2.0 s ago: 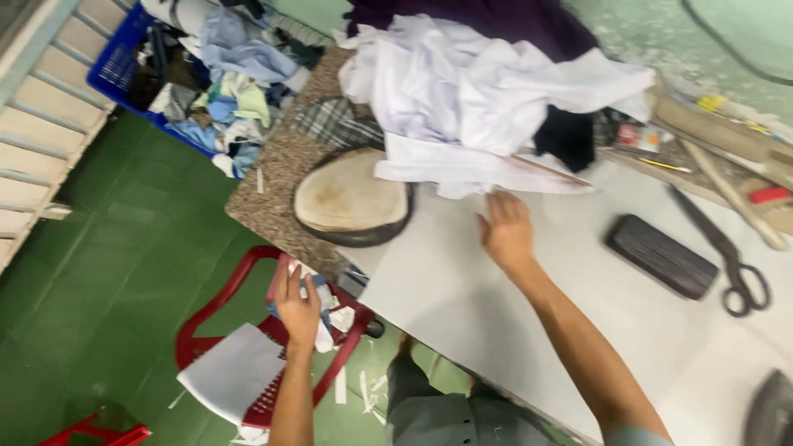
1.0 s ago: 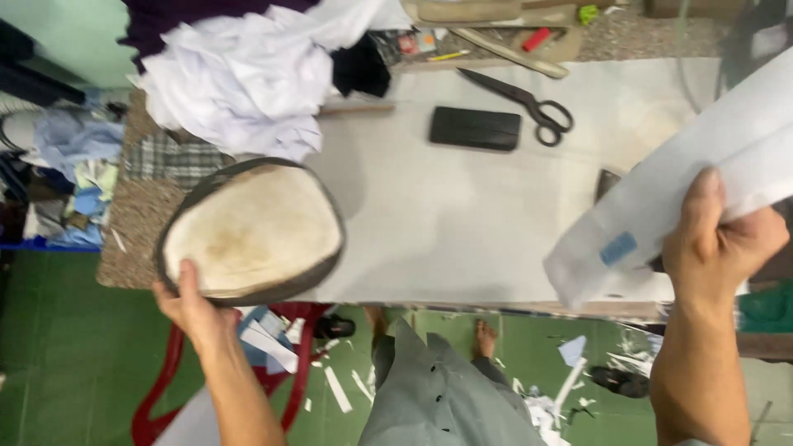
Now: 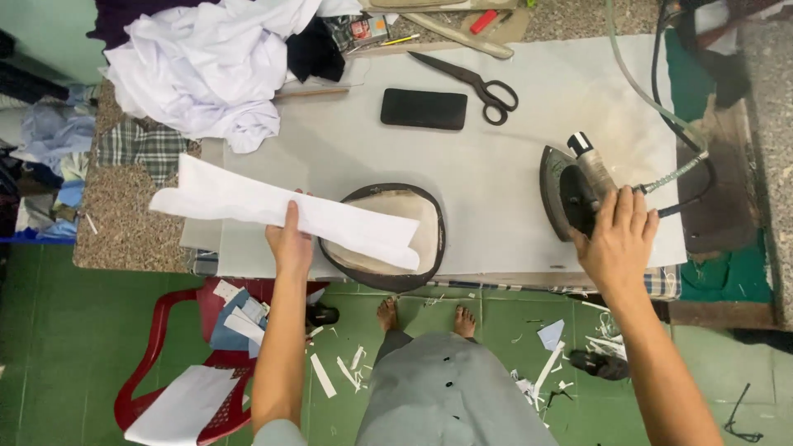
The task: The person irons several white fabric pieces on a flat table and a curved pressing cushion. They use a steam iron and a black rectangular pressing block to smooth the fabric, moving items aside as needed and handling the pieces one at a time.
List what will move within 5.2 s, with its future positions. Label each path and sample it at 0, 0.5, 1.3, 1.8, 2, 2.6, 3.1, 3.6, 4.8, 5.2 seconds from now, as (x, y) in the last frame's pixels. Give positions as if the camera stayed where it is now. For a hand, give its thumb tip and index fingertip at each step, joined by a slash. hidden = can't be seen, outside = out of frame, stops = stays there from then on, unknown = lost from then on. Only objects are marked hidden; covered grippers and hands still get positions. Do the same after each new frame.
white fabric collar piece: (287, 211) (317, 221) (300, 206) (306, 208) stops
steam iron: (586, 192) (591, 193) (435, 237) (391, 212) (391, 209) (398, 217) (415, 216) (404, 215) (397, 215) (392, 216)
left hand: (294, 203)/(289, 194) (394, 251)/(384, 223) (377, 247)/(351, 214) (366, 255)/(326, 239) (348, 257)/(322, 244) (348, 257)/(322, 247) (344, 256)/(311, 249) (345, 258)/(307, 245) (362, 255)/(327, 226) (313, 277)/(279, 267)
right hand: (572, 231)/(614, 190) (603, 203)/(620, 191) (390, 225)/(409, 205) (338, 199)/(358, 184) (341, 194)/(362, 184) (352, 214)/(370, 195) (352, 208)/(377, 195) (346, 193)/(375, 185) (342, 196)/(369, 185) (341, 202)/(365, 186)

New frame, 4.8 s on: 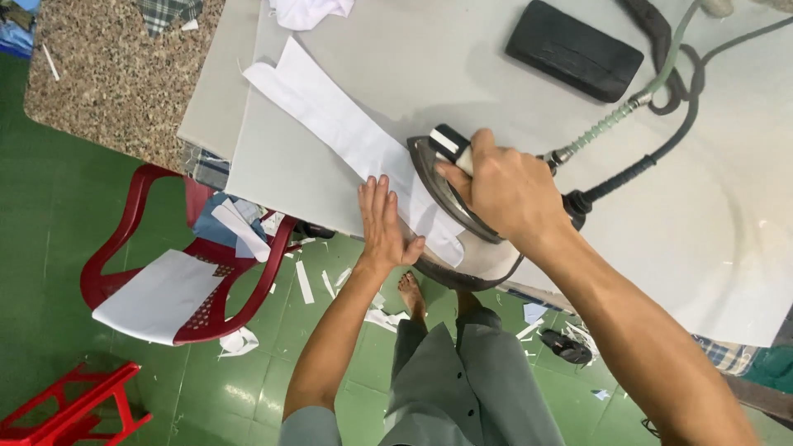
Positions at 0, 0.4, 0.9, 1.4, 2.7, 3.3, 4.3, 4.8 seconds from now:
steam iron: (468, 183) (468, 188) (447, 195) (466, 210) (480, 219) (487, 222) (488, 241) (491, 246)
left hand: (424, 237)/(393, 189) (357, 249)/(317, 225) (456, 300)/(445, 267) (458, 296)/(455, 258) (454, 297)/(455, 258) (452, 291)/(453, 258) (424, 296)/(421, 255) (537, 95)/(563, 49)
right hand: (442, 172)/(482, 164) (440, 181)/(476, 163) (420, 189)/(436, 166) (432, 221)/(463, 196) (452, 218)/(494, 215) (456, 216)/(494, 212) (489, 210)/(516, 234) (489, 222)/(500, 234)

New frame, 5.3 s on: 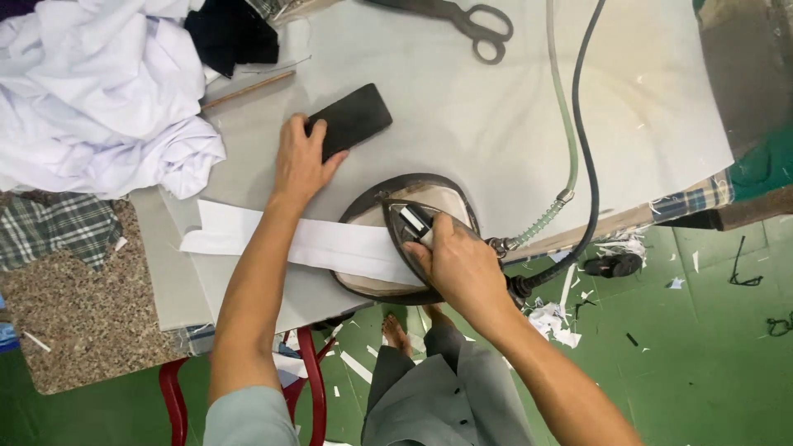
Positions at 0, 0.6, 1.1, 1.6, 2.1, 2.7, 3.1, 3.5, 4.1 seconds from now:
steam iron: (434, 243) (438, 272) (437, 273) (429, 273) (423, 270) (410, 260) stops
black rectangular pressing block: (346, 121) (212, 298) (204, 316) (215, 314) (221, 312) (222, 314) (245, 322) stops
left hand: (343, 155)/(323, 123) (245, 310)/(201, 298) (238, 314)/(194, 316) (250, 306)/(206, 319) (252, 306)/(214, 318) (254, 307)/(216, 319) (275, 317)/(236, 322) stops
right hand: (414, 246)/(440, 232) (420, 251)/(454, 250) (420, 253)/(458, 250) (404, 257)/(440, 249) (405, 264)/(436, 250) (390, 248)/(419, 230) (387, 247)/(415, 227) (391, 253)/(417, 232) (391, 252)/(413, 224)

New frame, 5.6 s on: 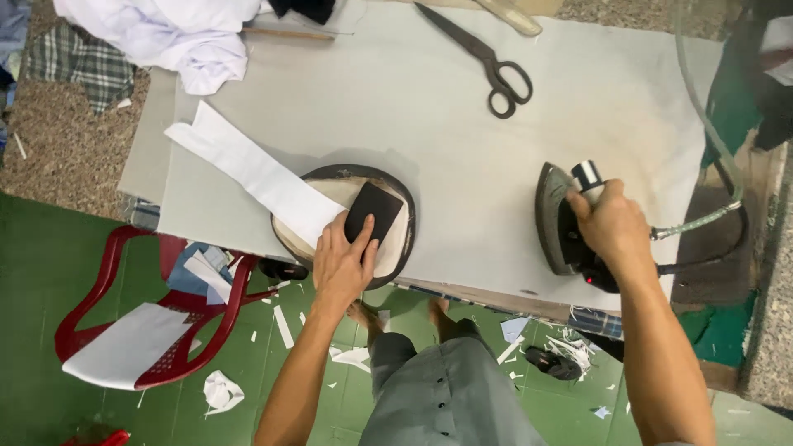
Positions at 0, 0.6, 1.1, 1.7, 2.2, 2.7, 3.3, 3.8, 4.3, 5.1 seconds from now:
white fabric collar piece: (263, 176) (263, 176) (263, 176) (263, 176) (272, 181) (274, 181) (315, 295) (357, 325) (354, 287) (359, 253)
steam iron: (580, 225) (500, 203) (501, 201) (482, 229) (483, 231) (482, 231) (462, 265) (462, 265) (462, 265) (466, 226)
black rectangular pressing block: (370, 218) (370, 222) (372, 218) (354, 94) (346, 103) stops
left hand: (373, 241)/(371, 215) (382, 249)/(368, 218) (378, 245)/(368, 215) (355, 127)/(351, 95) (332, 269)/(324, 244) (357, 301)/(339, 244) (306, 326)/(305, 291) (303, 328)/(314, 298) (302, 293)/(268, 236) (333, 252)/(324, 246)
right hand: (574, 193)/(607, 201) (519, 236)/(515, 207) (487, 188)/(517, 167) (476, 209)/(503, 215) (476, 209)/(507, 218) (476, 207)/(508, 215) (362, 350)/(354, 280) (340, 349)/(343, 350) (326, 318)/(330, 324) (505, 282)/(505, 243)

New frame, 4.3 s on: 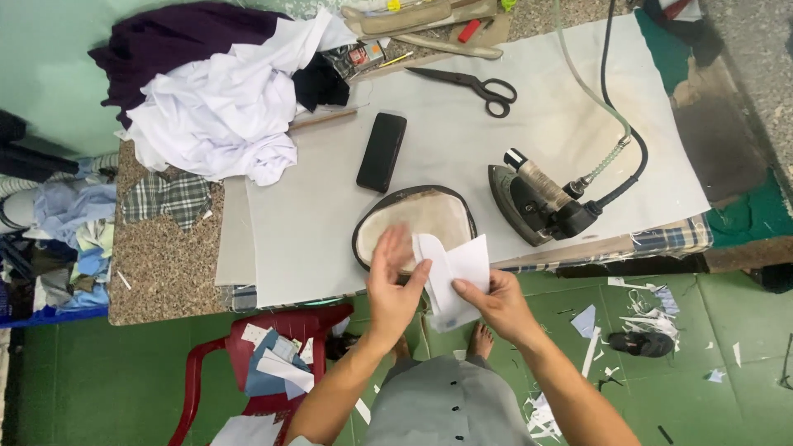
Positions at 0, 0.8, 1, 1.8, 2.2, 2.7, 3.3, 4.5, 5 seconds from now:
white fabric collar piece: (451, 275) (432, 260) (435, 261) (434, 253) (437, 255) (438, 257) (434, 250) (326, 278) (344, 248)
steam iron: (538, 201) (522, 187) (523, 191) (452, 207) (447, 201) (444, 198) (555, 184) (551, 198) (540, 194)
left hand: (432, 260)/(392, 226) (419, 261)/(411, 256) (420, 263)/(417, 240) (427, 256)/(420, 233) (427, 262)/(420, 236) (427, 262)/(421, 237) (419, 271)/(424, 249) (371, 249)/(352, 246) (450, 260)/(430, 230)
right hand: (450, 285)/(454, 293) (573, 218)/(557, 190) (530, 187)/(540, 168) (452, 218)/(469, 202) (448, 213)/(461, 196) (447, 220)/(460, 200) (547, 168)/(569, 156) (548, 192)/(562, 176) (541, 189)/(550, 172)

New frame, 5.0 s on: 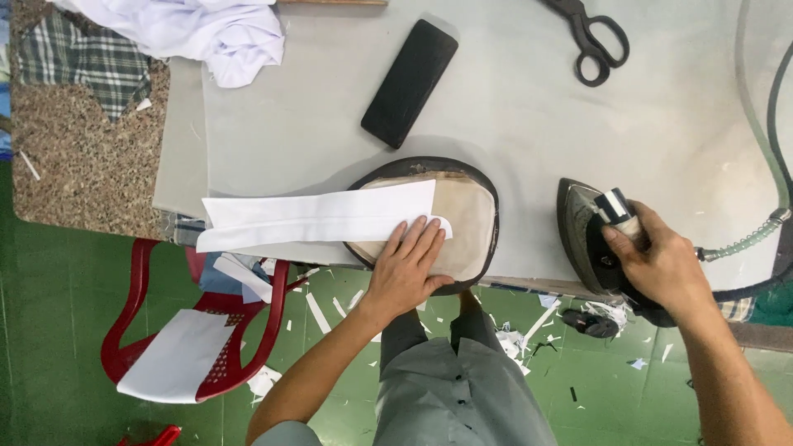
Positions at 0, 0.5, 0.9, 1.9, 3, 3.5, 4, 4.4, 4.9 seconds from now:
white fabric collar piece: (325, 218) (328, 218) (323, 213) (325, 224) (423, 265) (402, 263) (402, 265) (396, 270) (396, 270)
steam iron: (607, 243) (511, 275) (500, 264) (565, 262) (625, 237) (449, 258) (431, 200) (432, 228) (430, 234)
black rectangular pressing block: (409, 83) (409, 83) (409, 83) (409, 83) (409, 83) (409, 83) (409, 83) (407, 86) (304, 156)
left hand: (457, 280)/(442, 230) (452, 275)/(442, 237) (452, 275)/(441, 236) (438, 250)/(404, 211) (428, 279)/(429, 248) (411, 281)/(405, 250) (404, 283)/(397, 253) (401, 129)/(413, 100) (297, 198)/(300, 178)
right hand: (609, 232)/(627, 204) (514, 281)/(541, 256) (486, 269)/(515, 249) (560, 253)/(589, 232) (616, 209)/(626, 219) (435, 249)/(464, 225) (430, 162)/(458, 177) (428, 196)/(454, 207) (431, 202)/(462, 202)

